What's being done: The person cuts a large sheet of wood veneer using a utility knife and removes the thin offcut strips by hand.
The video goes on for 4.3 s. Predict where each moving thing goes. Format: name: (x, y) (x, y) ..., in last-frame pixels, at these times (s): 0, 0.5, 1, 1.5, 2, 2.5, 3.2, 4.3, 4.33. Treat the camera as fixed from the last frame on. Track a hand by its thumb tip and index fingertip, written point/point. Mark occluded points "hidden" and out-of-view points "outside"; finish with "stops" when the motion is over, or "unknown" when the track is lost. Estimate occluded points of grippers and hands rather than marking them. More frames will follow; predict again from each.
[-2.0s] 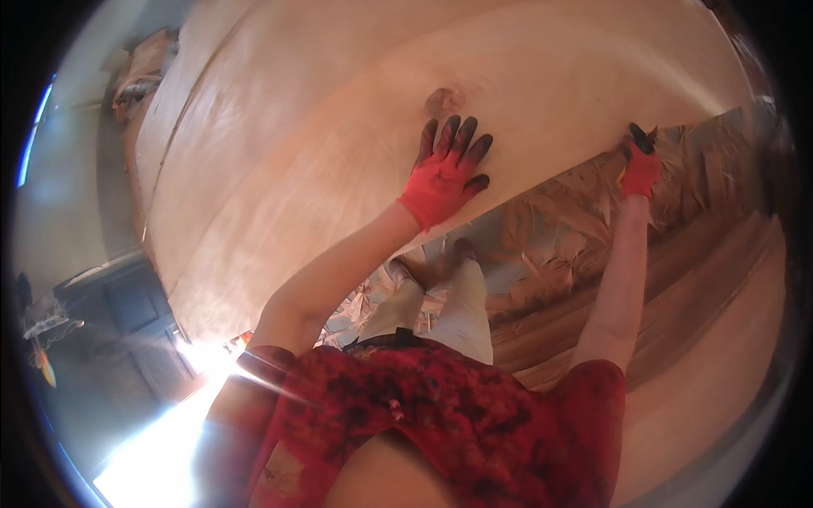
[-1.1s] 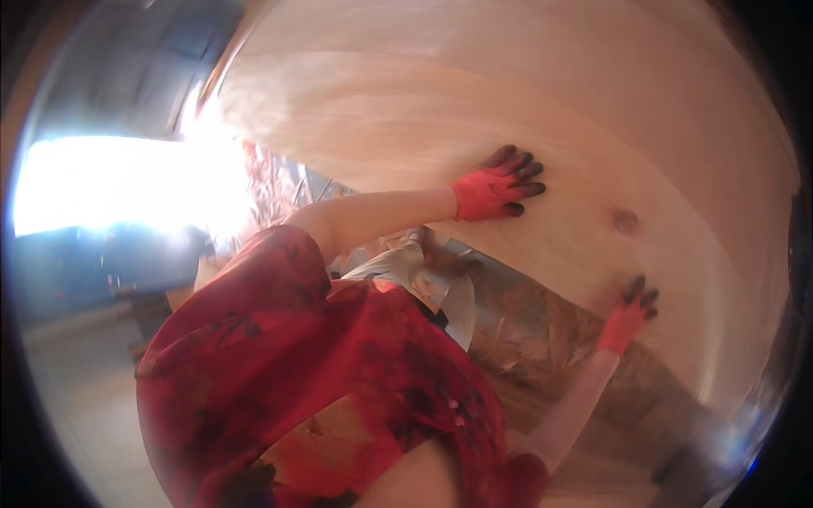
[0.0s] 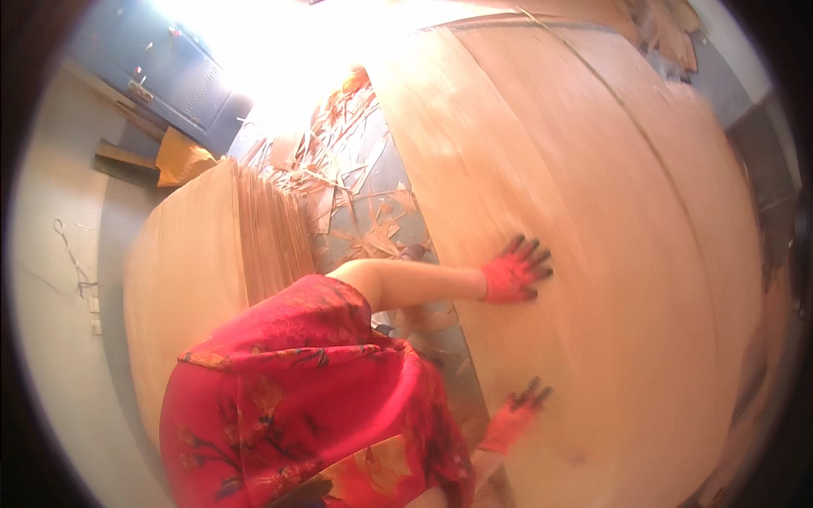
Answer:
large wood veneer sheet: (502, 273) (490, 196) (482, 182) (482, 187) (476, 180) (483, 185) (475, 182) (505, 221) (505, 221)
left hand: (531, 297)/(550, 270) (499, 115)/(514, 104) (482, 110)/(495, 105) (490, 106)/(503, 102) (477, 84)/(477, 81) (499, 86)/(496, 82) (493, 103)/(499, 81) (479, 120)/(485, 98) (479, 121)/(485, 98)
right hand: (516, 398)/(537, 379) (499, 390)/(526, 377) (503, 397)/(530, 379) (501, 398)/(528, 382) (497, 400)/(526, 386) (499, 407)/(524, 394) (502, 396)/(530, 382) (473, 189)/(489, 172) (473, 190)/(490, 172)

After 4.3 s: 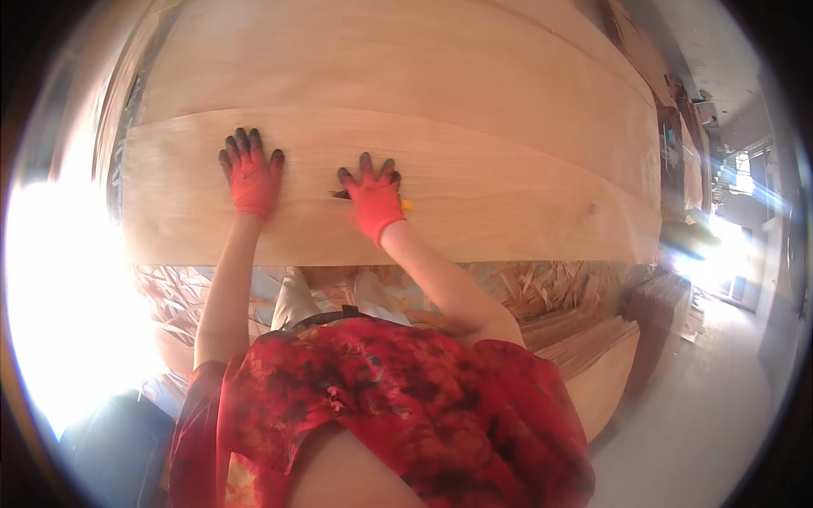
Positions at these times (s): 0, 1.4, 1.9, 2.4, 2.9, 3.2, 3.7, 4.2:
large wood veneer sheet: (413, 188) (312, 204) (278, 225) stops
green and yellow utility knife: (371, 199) (263, 164) (260, 162) (228, 173) (150, 212) (149, 214) (202, 200) (235, 200)
left hand: (277, 152)/(252, 128) (170, 220)/(143, 214) (147, 247)/(122, 235) (128, 268)/(103, 278) (147, 228)/(122, 210) (147, 227)/(123, 209) (145, 228)/(138, 212) (179, 208)/(156, 198)
right hand: (357, 200)/(344, 171) (259, 177)/(259, 161) (256, 176)/(256, 159) (226, 187)/(218, 161) (159, 215)/(141, 209) (157, 215)/(139, 214) (209, 201)/(189, 197) (251, 199)/(225, 194)

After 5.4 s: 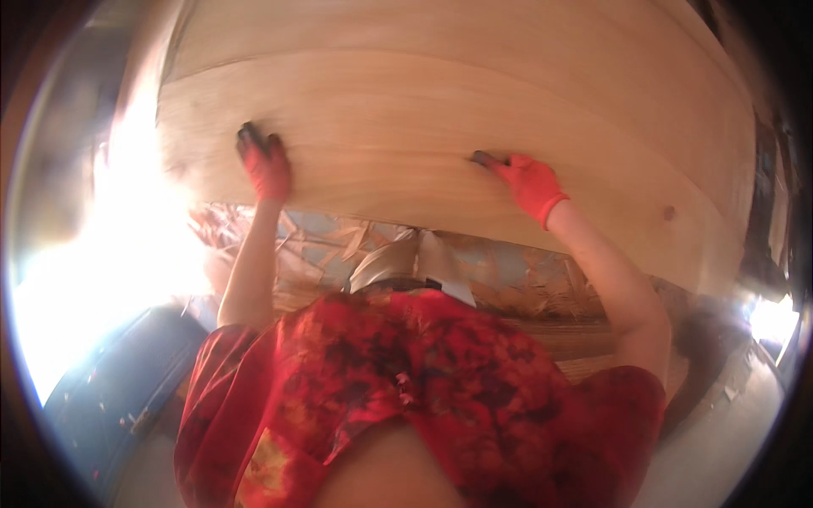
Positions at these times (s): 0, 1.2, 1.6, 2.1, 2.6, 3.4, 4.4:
green and yellow utility knife: (490, 164) (594, 179) (627, 190) (625, 190) (651, 207) (662, 211) (668, 214)
left hand: (273, 137)/(245, 126) (467, 151)/(446, 124) (468, 152)/(456, 124) (618, 190)/(623, 165) (616, 189)/(622, 166) (642, 204)/(651, 184) (640, 203)/(649, 183)
right hand: (496, 172)/(476, 158) (600, 187)/(592, 182) (639, 201)/(623, 185) (635, 199)/(620, 185) (659, 216)/(648, 202) (668, 215)/(658, 204) (677, 224)/(666, 209)

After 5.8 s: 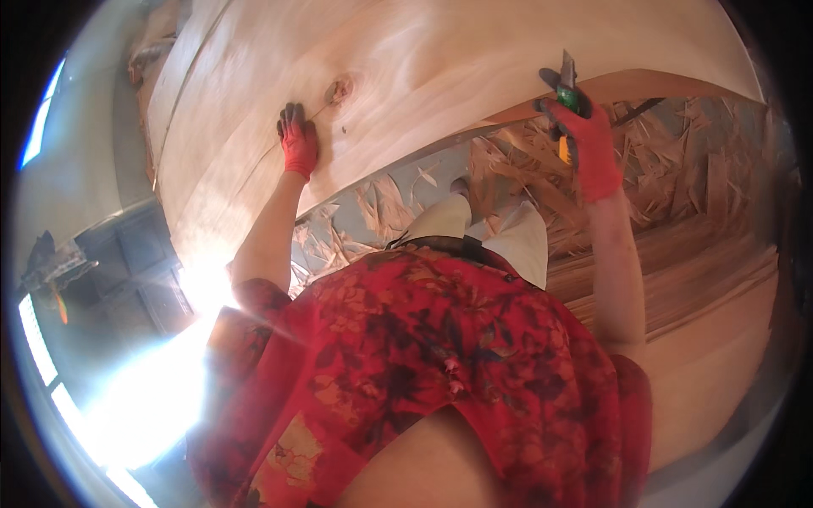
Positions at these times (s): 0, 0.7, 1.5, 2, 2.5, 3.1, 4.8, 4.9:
green and yellow utility knife: (567, 102) (418, 102) (447, 83) (390, 92) (372, 92) (377, 85) (498, 110) (508, 112)
left hand: (309, 122)/(298, 103) (321, 120)/(308, 102) (373, 109)/(355, 94) (376, 107)/(356, 106) (380, 109)/(361, 109) (379, 107)/(362, 109) (442, 108)/(425, 78) (440, 108)/(423, 79)
right hand: (551, 104)/(550, 85) (411, 104)/(409, 85) (431, 94)/(433, 71) (397, 99)/(371, 86) (383, 98)/(361, 88) (388, 91)/(365, 82) (514, 118)/(484, 101) (528, 123)/(498, 105)

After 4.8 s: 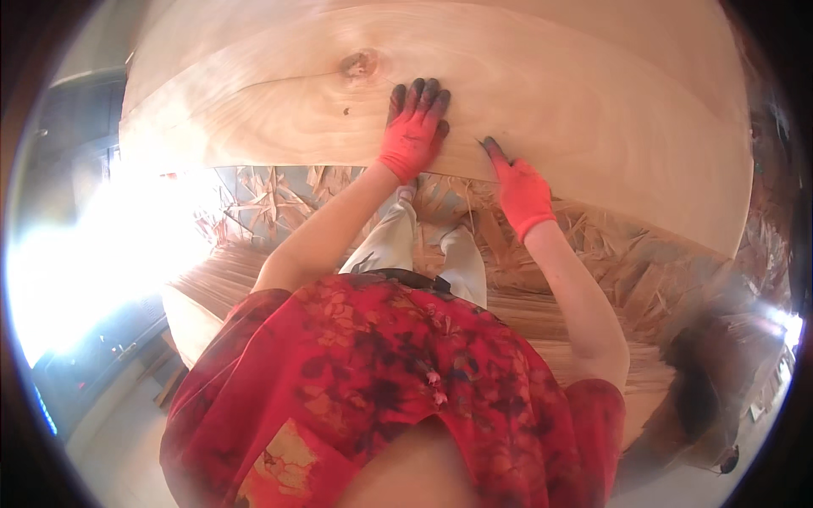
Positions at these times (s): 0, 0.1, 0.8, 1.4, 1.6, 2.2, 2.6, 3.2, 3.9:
green and yellow utility knife: (495, 156) (504, 163) (562, 165) (431, 8) outside (386, 14) (380, 2) (305, 26) (258, 98)
long wood veneer strip: hidden hidden hidden (316, 42) (316, 42) (323, 43) (315, 39) (268, 3) (229, 26)
left hand: (446, 127)/(448, 94) (444, 127)/(447, 93) (439, 122)/(441, 91) (458, 138)/(465, 107) (459, 140)/(469, 111) (408, 130)/(412, 95) (339, 114)/(310, 90) (334, 115)/(316, 87) (262, 117)/(278, 100)
right hand: (505, 171)/(487, 141) (515, 181)/(498, 152) (560, 171)/(568, 147) (471, 28)/(463, 10) (460, 20)/(456, 3) (427, 24)/(417, 15) (423, 9)/(412, 2) (344, 37)/(343, 2) (324, 95)/(328, 67)

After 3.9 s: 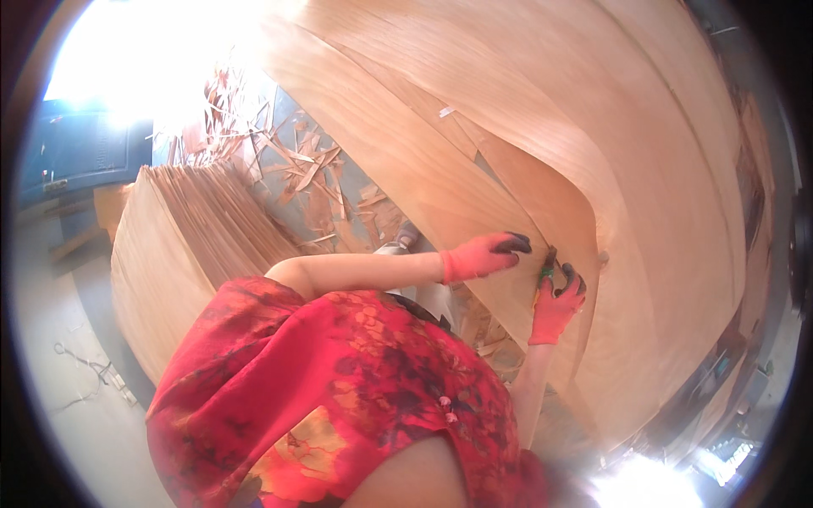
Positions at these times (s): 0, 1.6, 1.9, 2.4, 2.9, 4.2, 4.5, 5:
green and yellow utility knife: (545, 274) (532, 257) (532, 257) hidden hidden hidden hidden hidden
long wood veneer strip: (578, 146) outside outside hidden hidden (144, 32) (115, 106) (98, 89)
left hand: (515, 263)/(526, 252) outside outside unknown
right hand: (546, 281)/(566, 268) (743, 196)/(747, 181) (772, 211)/(775, 187) unknown

